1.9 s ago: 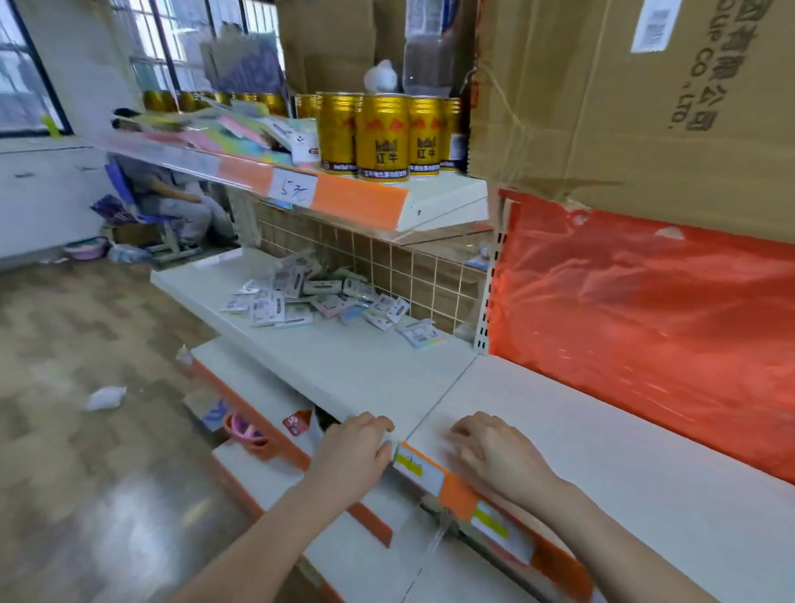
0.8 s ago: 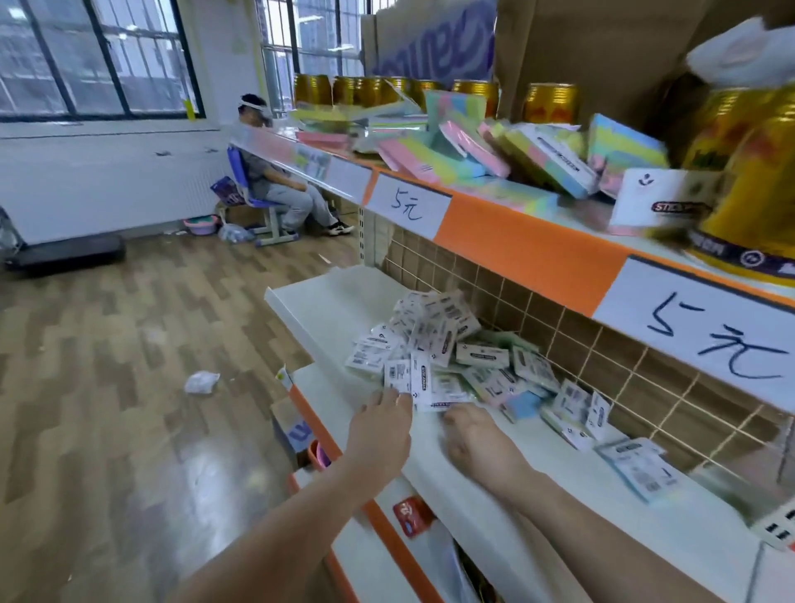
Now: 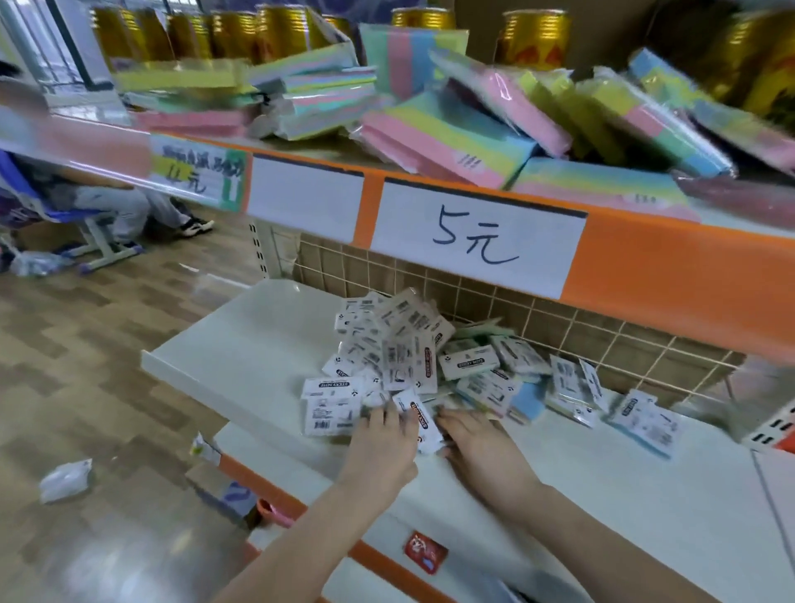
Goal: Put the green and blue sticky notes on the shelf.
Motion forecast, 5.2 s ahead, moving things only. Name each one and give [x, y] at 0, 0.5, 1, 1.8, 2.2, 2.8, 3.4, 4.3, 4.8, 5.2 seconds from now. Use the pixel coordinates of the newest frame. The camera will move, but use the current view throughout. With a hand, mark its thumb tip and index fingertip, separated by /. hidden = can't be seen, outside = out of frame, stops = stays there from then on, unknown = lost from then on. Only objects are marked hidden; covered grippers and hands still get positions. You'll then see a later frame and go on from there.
green sticky note pack: [415, 420] [436, 426] [514, 477] [548, 478] [689, 554] outside hidden hidden outside outside
blue sticky note pack: [450, 410] [486, 449] [587, 530] [614, 531] outside outside hidden hidden hidden outside
left hand: [393, 477]/[392, 426] [418, 420]/[418, 432] [499, 462]/[496, 454] [554, 511]/[574, 445] [695, 588]/[724, 503] outside unknown
right hand: [446, 473]/[437, 433] [510, 442]/[506, 446] [603, 485]/[610, 512] [594, 549]/[624, 482] outside outside unknown

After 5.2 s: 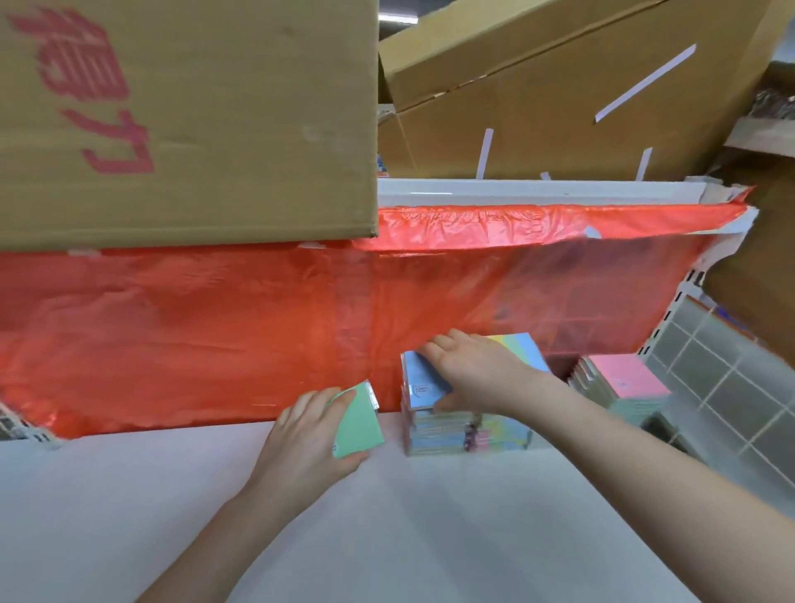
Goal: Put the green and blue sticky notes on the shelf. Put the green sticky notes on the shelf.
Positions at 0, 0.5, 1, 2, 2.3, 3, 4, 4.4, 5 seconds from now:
green sticky note pack: [356, 423] [342, 428] [407, 387] [565, 403] [558, 402] [558, 401] [563, 404] [580, 416] hidden
left hand: [367, 453]/[352, 398] [353, 458]/[338, 405] [416, 423]/[399, 355] [452, 409]/[444, 396] [448, 410]/[444, 397] [440, 422]/[447, 402] [451, 423]/[455, 408] [380, 498]/[392, 489] outside
right hand: [432, 398]/[426, 352] [436, 406]/[425, 363] [456, 350]/[448, 320] [578, 419]/[579, 394] [571, 422]/[573, 412] [550, 468]/[538, 432] [574, 452]/[553, 433] [516, 504]/[493, 501] outside/[51, 593]

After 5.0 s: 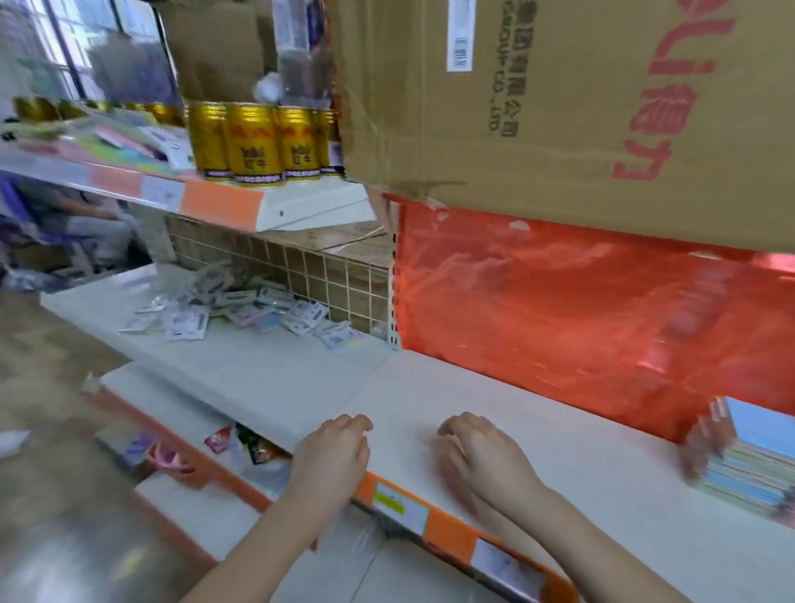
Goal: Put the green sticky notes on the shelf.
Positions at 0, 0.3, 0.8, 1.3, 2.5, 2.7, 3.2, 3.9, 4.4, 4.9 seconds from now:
green sticky note pack: [186, 323] [186, 323] [186, 323] [186, 323] [172, 296] [189, 326] [222, 361] [222, 359] [259, 361] [370, 455]
green sticky note pack: hidden hidden hidden [211, 307] [225, 308] [237, 327] [260, 367] [248, 366] [280, 376] [389, 500]
left hand: [363, 429]/[373, 411] [245, 420]/[257, 405] [198, 370]/[207, 360] [175, 337]/[180, 319] [183, 307]/[182, 319] [198, 295]/[188, 316] [225, 341]/[238, 332] [213, 366]/[247, 347] [253, 376]/[285, 346] [340, 478]/[383, 454]
right hand: [450, 436]/[438, 422] [325, 409]/[318, 400] [248, 358]/[245, 354] [211, 323]/[218, 309] [232, 307]/[242, 309] [251, 317]/[259, 325] [275, 345]/[280, 345] [240, 379]/[279, 354] [276, 395]/[314, 361] [369, 514]/[446, 486]

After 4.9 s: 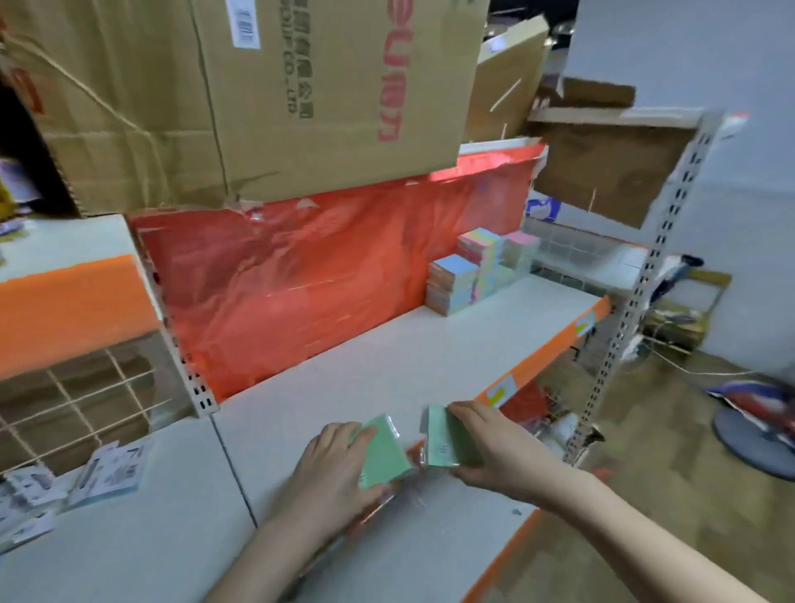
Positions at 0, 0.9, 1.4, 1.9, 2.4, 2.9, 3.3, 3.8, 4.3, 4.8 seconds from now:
green sticky note pack: [383, 453] [581, 344] [544, 294] [523, 277] [524, 278] [530, 276] [538, 265] [534, 236] [514, 253] [508, 259]
green sticky note pack: [451, 436] [639, 345] [585, 289] [523, 258] [507, 258] [508, 260] [530, 243] [530, 243] hidden hidden
left hand: [390, 490]/[375, 449] [585, 372]/[573, 351] [549, 314]/[534, 298] [531, 295]/[512, 281] [532, 297]/[510, 281] [540, 295]/[516, 282] [547, 280]/[524, 269] [542, 267]/[531, 269] [530, 279]/[522, 278] [524, 283]/[517, 281]
right hand: [443, 467]/[445, 401] [629, 368]/[634, 323] [582, 314]/[582, 282] [540, 282]/[524, 255] [509, 268]/[497, 266] [512, 270]/[493, 266] [533, 249]/[522, 245] [539, 240]/[533, 231] [526, 258]/[510, 250] [526, 292]/[508, 276]

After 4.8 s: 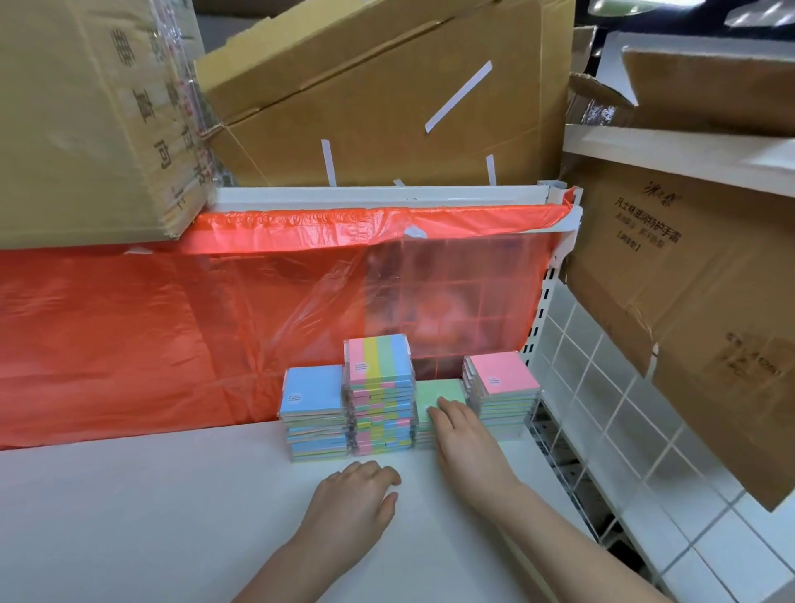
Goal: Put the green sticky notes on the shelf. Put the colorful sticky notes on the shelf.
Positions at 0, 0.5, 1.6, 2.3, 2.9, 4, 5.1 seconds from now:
left hand: [397, 478]/[405, 461] [314, 526]/[323, 508] outside outside outside outside outside
right hand: [456, 476]/[437, 429] [418, 480]/[398, 469] outside outside outside outside outside

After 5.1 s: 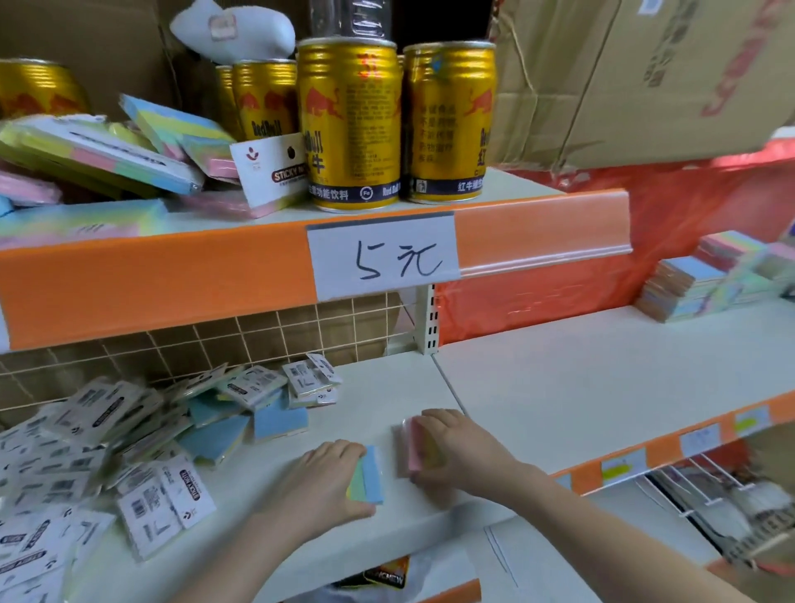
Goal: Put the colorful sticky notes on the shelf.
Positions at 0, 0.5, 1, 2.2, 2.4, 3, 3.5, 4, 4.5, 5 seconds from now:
rainbow-striped sticky note pack: [363, 476] [506, 430] [747, 418] outside [778, 265] [742, 248] [777, 226] [764, 234] [762, 232] outside
rainbow-striped sticky note pack: [420, 448] [561, 415] outside outside outside [717, 248] [727, 242] hidden hidden hidden
left hand: [380, 499]/[371, 440] [537, 457]/[507, 392] outside/[732, 385] outside outside/[766, 256] [762, 264]/[723, 244] outside/[749, 215] [777, 242]/[754, 220] [774, 241]/[751, 220] [775, 272]/[757, 272]
right hand: [408, 470]/[412, 410] [556, 431]/[560, 380] outside outside outside [751, 252]/[720, 225] [765, 226]/[747, 209] [779, 250]/[758, 248] [781, 253]/[759, 249] outside

